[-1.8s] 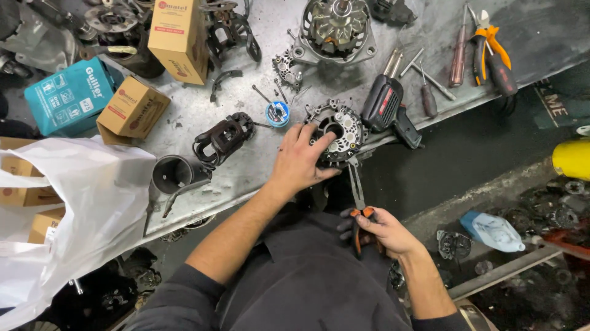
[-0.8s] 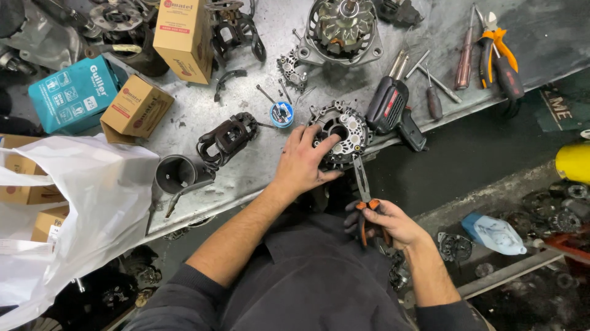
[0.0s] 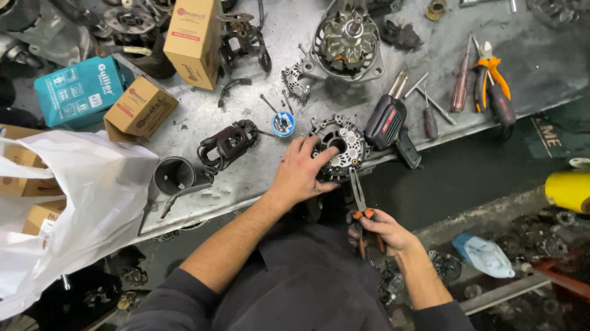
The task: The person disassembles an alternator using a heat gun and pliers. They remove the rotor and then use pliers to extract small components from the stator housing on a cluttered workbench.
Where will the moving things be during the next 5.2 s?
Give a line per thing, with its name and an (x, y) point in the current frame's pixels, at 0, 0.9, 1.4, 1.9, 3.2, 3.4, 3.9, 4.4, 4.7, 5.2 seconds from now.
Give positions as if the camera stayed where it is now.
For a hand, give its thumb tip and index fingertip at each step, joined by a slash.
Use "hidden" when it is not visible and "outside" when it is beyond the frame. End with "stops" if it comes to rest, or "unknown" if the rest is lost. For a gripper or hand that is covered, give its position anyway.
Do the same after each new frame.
needle-nose pliers with orange and black handles: (362, 211) (363, 210) (344, 214) (382, 196) (379, 201) (382, 201) (382, 198) (384, 200) (383, 197) (359, 218)
left hand: (333, 187)/(335, 148) (330, 186)/(332, 148) (328, 187)/(332, 148) (326, 187)/(331, 148) (320, 186)/(336, 149) (321, 187)/(336, 149) (321, 188)/(336, 150) (320, 189)/(335, 150) (333, 189)/(337, 149) (325, 179)/(319, 149)
right hand: (363, 220)/(352, 220) (354, 221)/(357, 224) (332, 219)/(335, 224) (378, 220)/(389, 213) (386, 214)/(377, 213) (388, 214)/(378, 214) (389, 213)/(382, 212) (383, 218)/(380, 214) (383, 214)/(372, 205) (360, 230)/(351, 225)

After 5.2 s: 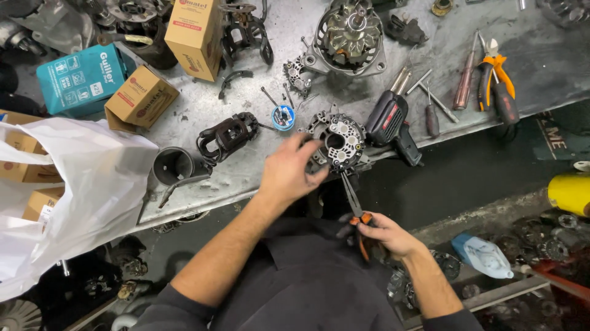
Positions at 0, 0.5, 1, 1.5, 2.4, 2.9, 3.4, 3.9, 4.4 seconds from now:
needle-nose pliers with orange and black handles: (359, 214) (348, 207) (350, 210) (349, 209) (346, 210) (373, 198) (344, 210) (338, 209) (351, 215)
left hand: (326, 171)/(321, 141) (324, 176)/(333, 117) (323, 177)/(332, 118) (322, 178)/(332, 118) (323, 178)/(332, 119) (320, 179)/(334, 120) (322, 178)/(330, 120) (323, 179)/(328, 119) (330, 165)/(318, 114)
right hand: (360, 226)/(350, 221) (346, 220)/(336, 215) (348, 222)/(337, 216) (347, 221)/(336, 216) (344, 219)/(332, 215) (369, 204)/(368, 206) (331, 221)/(333, 219) (324, 220)/(326, 216) (344, 230)/(333, 214)

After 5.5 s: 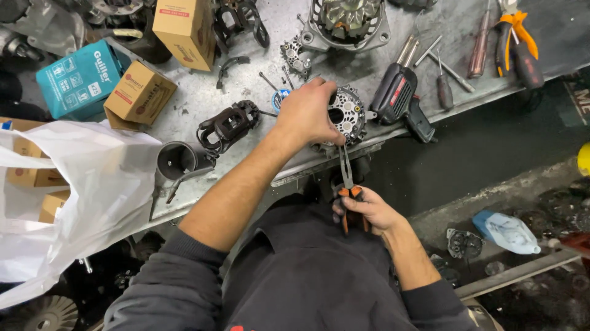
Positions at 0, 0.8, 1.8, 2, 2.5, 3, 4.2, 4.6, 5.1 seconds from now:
needle-nose pliers with orange and black handles: (348, 188) (347, 187) (336, 187) (339, 187) (376, 168) (341, 188) (339, 189) (328, 188) (339, 193)
right hand: (344, 201)/(336, 197) (341, 199)/(334, 196) (326, 195)/(322, 194) (329, 195)/(328, 195) (373, 189)/(379, 189) (329, 199)/(328, 200) (327, 197)/(326, 195) (311, 191)/(313, 193) (329, 200)/(324, 193)

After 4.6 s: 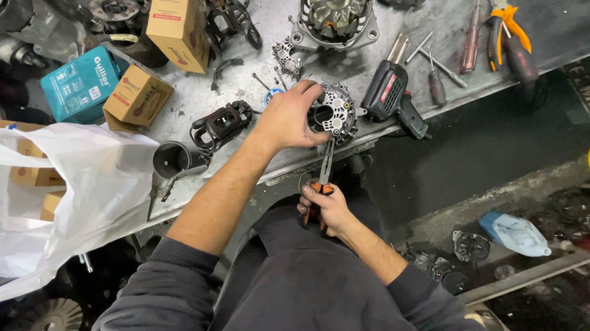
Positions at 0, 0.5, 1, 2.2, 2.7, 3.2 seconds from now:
needle-nose pliers with orange and black handles: (323, 185) (333, 189) (337, 187) (388, 182) (380, 167) (487, 97)
round alternator stator housing with white rectifier plate: (329, 113) (328, 113) (328, 114) (318, 113) (318, 113) (323, 103)
left hand: (325, 132)/(318, 94) (327, 130)/(316, 91) (327, 129)/(315, 91) (300, 151)/(302, 80) (311, 137)/(299, 126) (314, 152)/(297, 106)
right hand: (305, 188)/(308, 190) (323, 197)/(318, 190) (330, 192)/(324, 195) (394, 183)/(376, 182) (387, 167)/(371, 169) (477, 111)/(478, 109)

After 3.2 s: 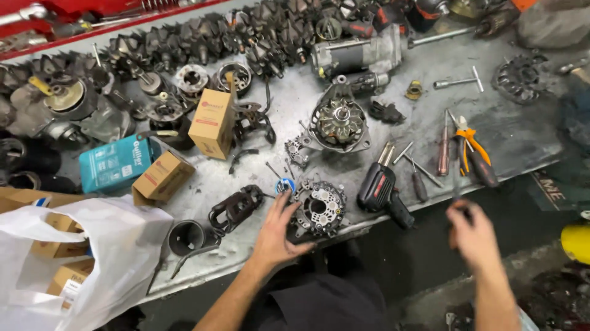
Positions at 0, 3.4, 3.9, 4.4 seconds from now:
needle-nose pliers with orange and black handles: (458, 200) (481, 128) stops
left hand: (309, 243)/(297, 202) (342, 246)/(328, 220) outside outside

